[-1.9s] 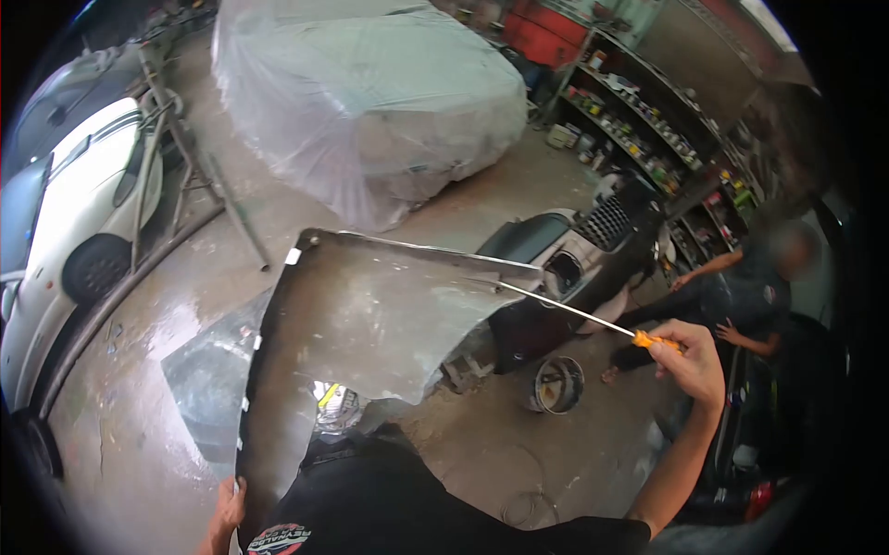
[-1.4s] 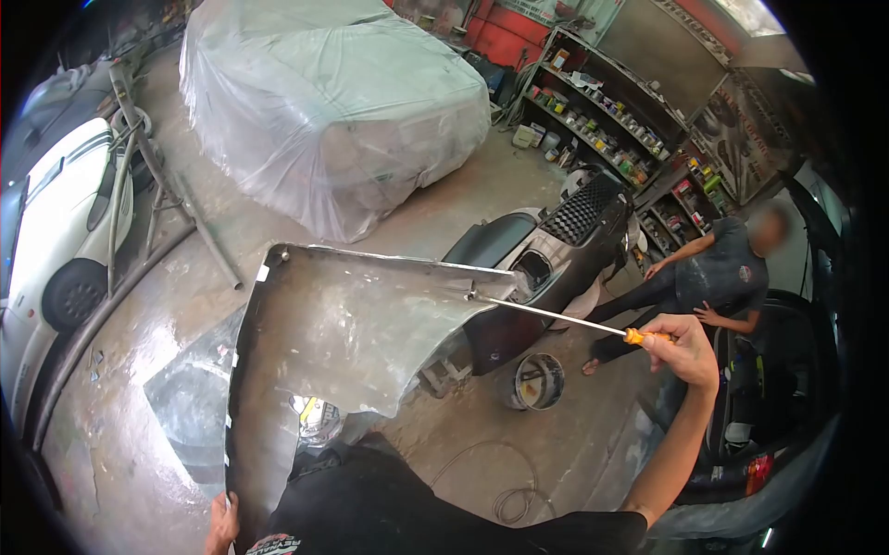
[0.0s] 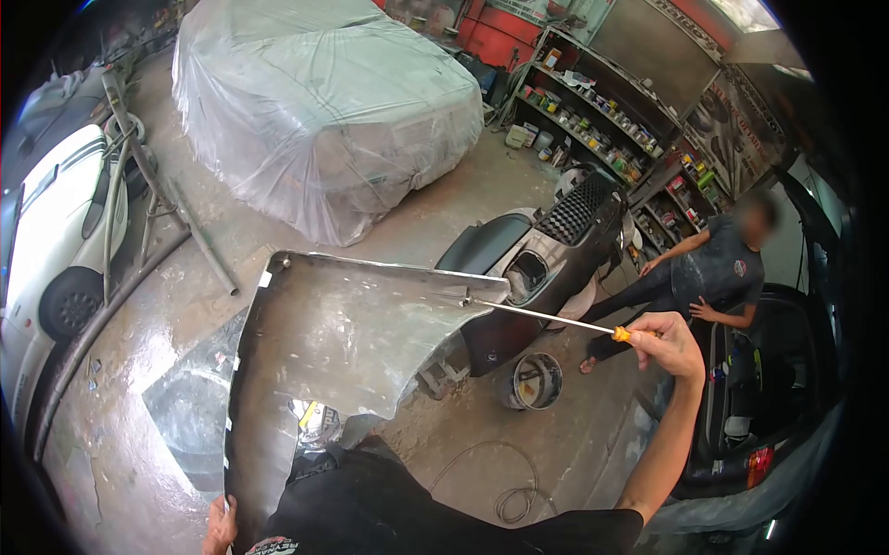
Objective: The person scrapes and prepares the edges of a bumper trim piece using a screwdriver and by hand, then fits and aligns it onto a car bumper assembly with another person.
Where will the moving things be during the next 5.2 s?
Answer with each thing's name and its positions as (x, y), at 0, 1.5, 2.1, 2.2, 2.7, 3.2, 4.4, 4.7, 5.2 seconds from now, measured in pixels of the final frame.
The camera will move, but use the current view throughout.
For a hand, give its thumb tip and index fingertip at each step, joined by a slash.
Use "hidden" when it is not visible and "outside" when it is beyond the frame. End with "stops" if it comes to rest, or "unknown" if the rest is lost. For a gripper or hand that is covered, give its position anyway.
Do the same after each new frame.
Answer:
gray bumper trim panel: (331, 337) (331, 337) (332, 338) (331, 337) (315, 332) (307, 331) (315, 334) stops
long screwdriver with orange handle: (586, 326) (578, 330) (571, 331) (568, 326) (547, 314) (543, 305) (551, 298) stops
left hand: (231, 494)/(236, 510) (234, 500)/(232, 509) (232, 504)/(229, 506) (233, 505)/(231, 506) stops
right hand: (633, 334)/(628, 339) (617, 340)/(613, 348) (613, 334)/(611, 357) (609, 337)/(609, 348) (591, 336)/(593, 336) (587, 331)/(595, 316) (599, 316)/(602, 299) stops

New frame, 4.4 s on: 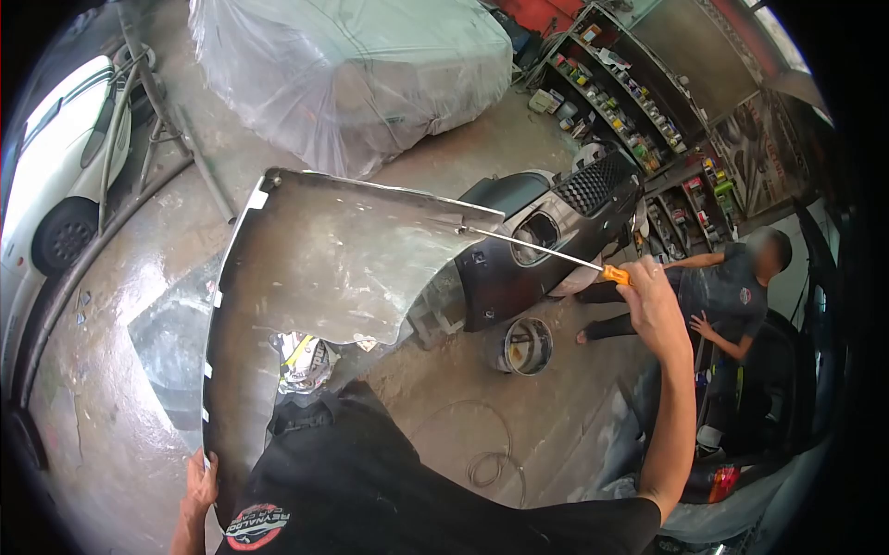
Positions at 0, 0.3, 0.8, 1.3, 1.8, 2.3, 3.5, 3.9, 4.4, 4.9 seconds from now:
gray bumper trim panel: (314, 266) (319, 272) (316, 269) (317, 270) (319, 269) (320, 270) (302, 284) (262, 308) (225, 311) (240, 305)
long screwdriver with orange handle: (576, 261) (580, 265) (577, 262) (577, 257) (571, 256) (564, 255) (539, 265) (379, 322) (328, 310) (330, 321)
left hand: (215, 458)/(216, 454) (215, 452)/(217, 450) (217, 453)/(218, 450) (217, 452)/(217, 452) (215, 447)/(218, 447) (215, 449)/(216, 444) (204, 453)/(204, 467) (193, 478)/(192, 490) (205, 492)/(213, 508) (209, 482)/(214, 496)
right hand: (623, 290)/(628, 273) (625, 286)/(635, 275) (624, 287)/(629, 270) (626, 279)/(632, 266) (621, 277)/(629, 265) (613, 272)/(625, 262) (574, 298)/(573, 285) (382, 334)/(387, 328) (331, 326)/(336, 326) (348, 241)/(350, 243)

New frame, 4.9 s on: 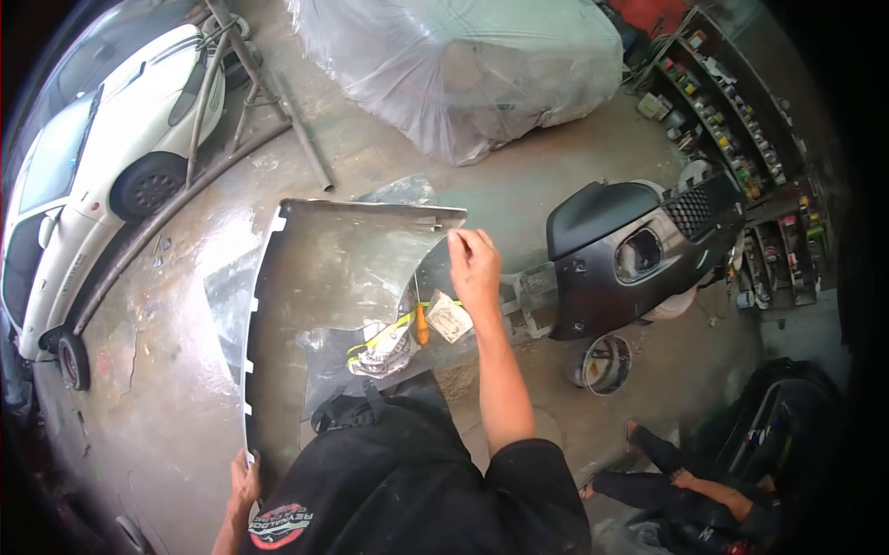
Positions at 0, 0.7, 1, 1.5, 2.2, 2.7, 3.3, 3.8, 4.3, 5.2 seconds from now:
gray bumper trim panel: (326, 280) (307, 296) (298, 290) (312, 283) (329, 283) (335, 283) (330, 282) (334, 283) (329, 286) (340, 278)
left hand: (257, 449)/(258, 462) (237, 442)/(235, 438) (235, 442)/(233, 441) (238, 445)/(236, 439) (240, 443)/(238, 437) (242, 443)/(236, 435) (242, 445)/(237, 438) (245, 445)/(239, 440) (254, 452)/(241, 434) (247, 425)/(238, 413)
right hand: (457, 236)/(458, 238) (434, 244)/(439, 243) (423, 238)/(427, 240) (421, 234)/(424, 235) (434, 246)/(436, 248) (438, 247)/(440, 250) (428, 252)/(433, 251) (436, 243)/(439, 254) (429, 239)/(431, 241) (444, 243)/(446, 244)

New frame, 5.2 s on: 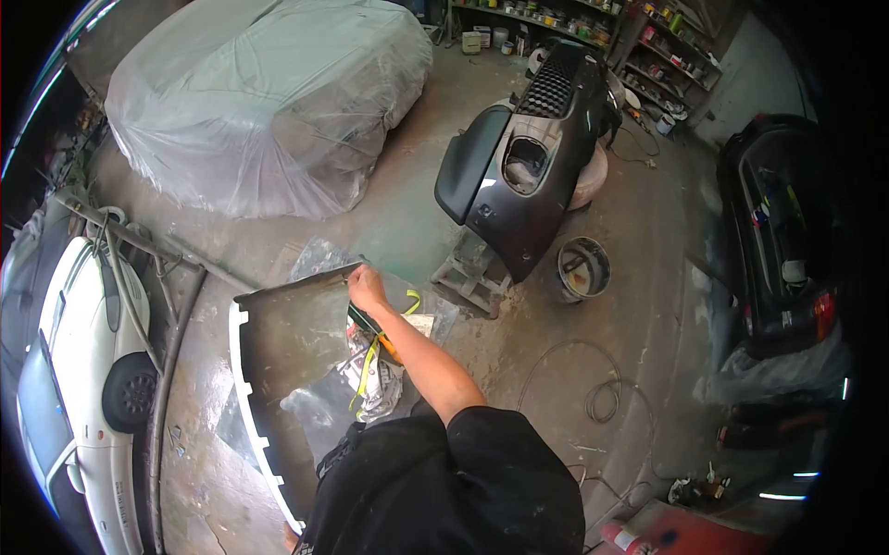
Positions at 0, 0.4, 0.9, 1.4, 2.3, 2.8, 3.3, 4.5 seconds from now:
gray bumper trim panel: (292, 354) (289, 364) (279, 387) (271, 390) (306, 363) (321, 360) stops
long screwdriver with orange handle: (381, 337) (381, 337) (381, 337) (373, 326) (303, 302) (323, 286) (325, 293) (322, 308)
left hand: (306, 513)/(294, 509) (307, 531)/(300, 529) (316, 538)/(315, 541) (317, 531)/(324, 540) (315, 512)/(323, 516) (311, 511)/(316, 503) (312, 512)/(316, 505) (313, 512)/(320, 514)
right hand: (351, 274)/(353, 275) (382, 283)/(387, 288) (377, 309)/(380, 310) (386, 349)/(392, 338) (323, 305)/(328, 297) (346, 286)/(356, 286) (346, 289)/(360, 293) (356, 320)/(341, 306)

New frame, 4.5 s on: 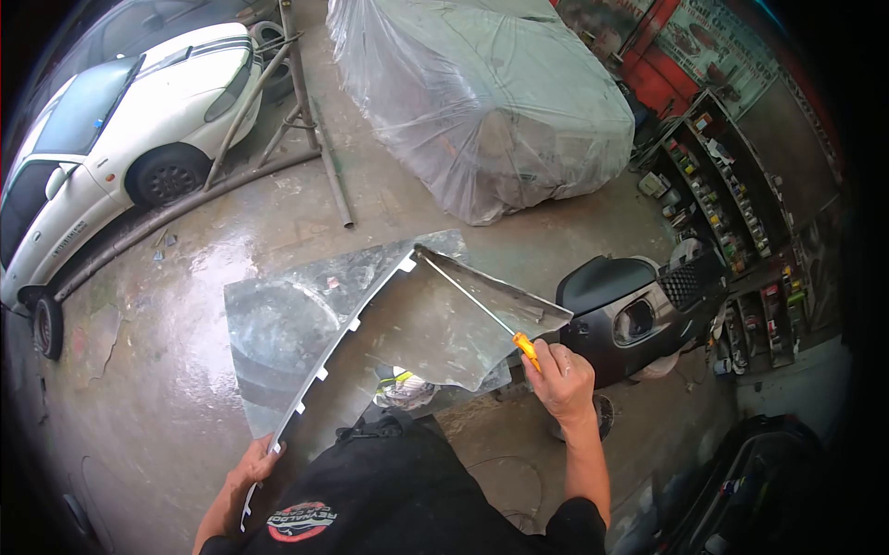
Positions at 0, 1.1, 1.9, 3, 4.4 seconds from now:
long screwdriver with orange handle: (497, 319) (509, 294) (506, 293) (526, 299) (534, 302)
right hand: (531, 357)/(541, 343) (556, 304)/(552, 326) (555, 329)/(558, 314) (573, 317)/(568, 302) (583, 317)/(583, 314)

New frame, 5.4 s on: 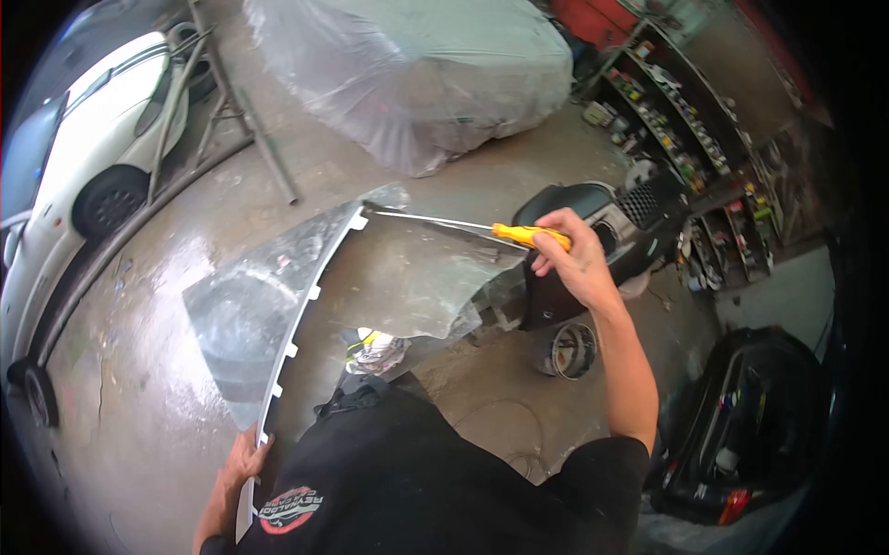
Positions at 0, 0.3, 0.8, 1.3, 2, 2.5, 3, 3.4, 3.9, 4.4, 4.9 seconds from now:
gray bumper trim panel: (372, 289) (368, 291) (376, 289) (376, 286) (381, 286) (376, 284) (382, 291) (367, 290) (372, 287) (361, 286) (339, 301)
long screwdriver with orange handle: (483, 228) (477, 226) (488, 231) (502, 234) (519, 241) (515, 240) (505, 234) (505, 236) (508, 238) (475, 235) (541, 265)
left hand: (271, 439)/(265, 434) (272, 439)/(265, 435) (275, 438)/(270, 429) (271, 425)/(267, 417) (275, 419)/(271, 411) (274, 418)/(271, 410) (272, 432)/(266, 423) (263, 423)/(258, 411) (265, 422)/(259, 413) (268, 432)/(263, 431) (255, 450)/(252, 445)
right hand: (539, 232)/(540, 231) (543, 226)/(541, 232) (543, 231)/(548, 231) (560, 227)/(555, 235) (569, 244)/(568, 236) (560, 251)/(560, 241) (554, 241)/(558, 234) (546, 242)/(551, 229) (555, 233)/(557, 230) (526, 243)/(520, 239) (544, 301)/(539, 294)

